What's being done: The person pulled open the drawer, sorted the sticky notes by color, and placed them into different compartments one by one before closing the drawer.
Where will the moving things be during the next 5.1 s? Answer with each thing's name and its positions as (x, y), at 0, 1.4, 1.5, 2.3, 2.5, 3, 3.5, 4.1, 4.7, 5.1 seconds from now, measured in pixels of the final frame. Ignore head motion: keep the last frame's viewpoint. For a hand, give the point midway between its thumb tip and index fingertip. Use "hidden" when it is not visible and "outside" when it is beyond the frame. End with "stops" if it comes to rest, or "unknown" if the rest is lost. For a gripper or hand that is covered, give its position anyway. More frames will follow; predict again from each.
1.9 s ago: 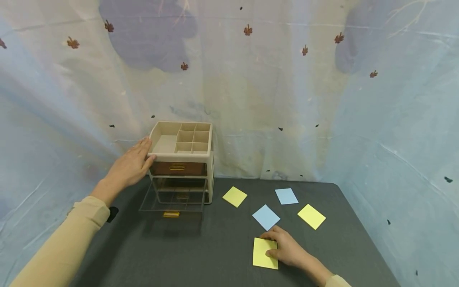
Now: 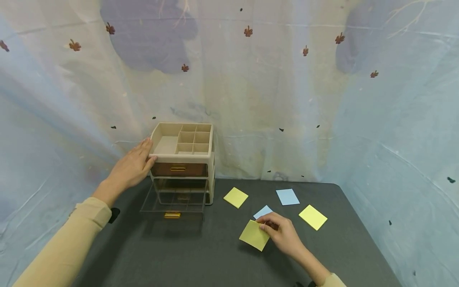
yellow sticky note pad: (255, 235) (226, 207) (222, 204) (199, 196) (192, 194) (175, 194) (164, 198) (161, 204) stops
right hand: (255, 226) (229, 198) (226, 196) (202, 186) (194, 184) (175, 185) (162, 190) (156, 197) stops

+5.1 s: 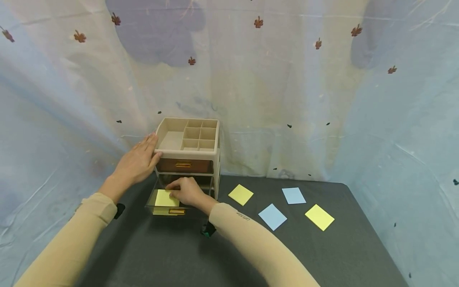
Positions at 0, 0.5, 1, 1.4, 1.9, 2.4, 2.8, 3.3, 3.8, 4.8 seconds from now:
right hand: (162, 193) (163, 196) (164, 194) (163, 191) (167, 187) (183, 182) (205, 179) (231, 181) (243, 184) (242, 193)

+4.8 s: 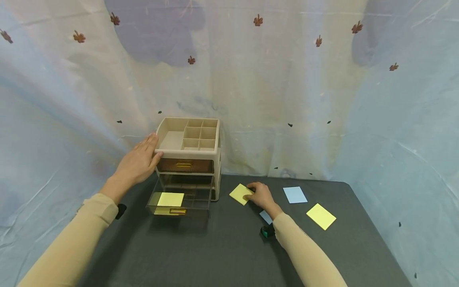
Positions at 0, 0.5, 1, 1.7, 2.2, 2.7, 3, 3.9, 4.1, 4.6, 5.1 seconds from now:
yellow sticky note pad: (242, 194) (241, 194) (241, 195) (241, 196) (241, 194) (240, 190) (236, 187) (215, 180) (209, 180) (197, 187) (194, 195)
right hand: (243, 192) (242, 193) (243, 191) (242, 189) (243, 187) (243, 183) (239, 180) (220, 172) (213, 172) (198, 179) (191, 187)

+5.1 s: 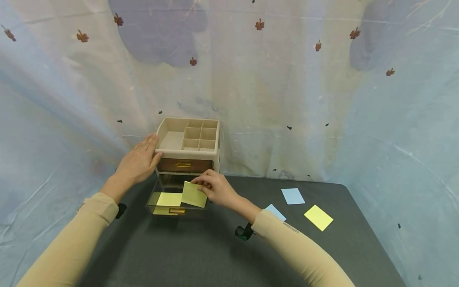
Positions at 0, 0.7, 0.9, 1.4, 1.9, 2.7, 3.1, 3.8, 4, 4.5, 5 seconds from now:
yellow sticky note pad: (194, 195) (191, 203) stops
right hand: (191, 187) (185, 197) (184, 198) (186, 195) (187, 194) (186, 198) (187, 195) (194, 189) (200, 188) (218, 190) (243, 192)

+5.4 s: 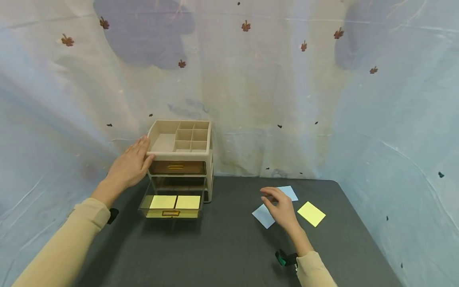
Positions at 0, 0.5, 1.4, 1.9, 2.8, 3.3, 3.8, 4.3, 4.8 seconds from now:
yellow sticky note pad: (311, 214) (311, 214) (311, 214) (309, 213) (311, 214) (311, 213) (311, 213) (309, 212) (303, 207)
right hand: (258, 195) (284, 200) (307, 204) (310, 208) (310, 210) (311, 207) (311, 204) (309, 202) (304, 198)

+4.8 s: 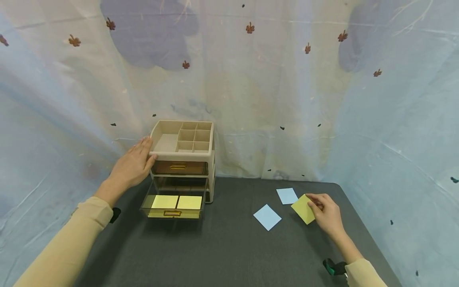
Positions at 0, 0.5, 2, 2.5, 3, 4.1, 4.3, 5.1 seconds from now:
yellow sticky note pad: (305, 209) (297, 204) (258, 193) (242, 192) (227, 191) (192, 192) (188, 193) (180, 199)
right hand: (306, 200) (298, 195) (259, 186) (242, 185) (226, 184) (189, 184) (183, 186) (169, 192)

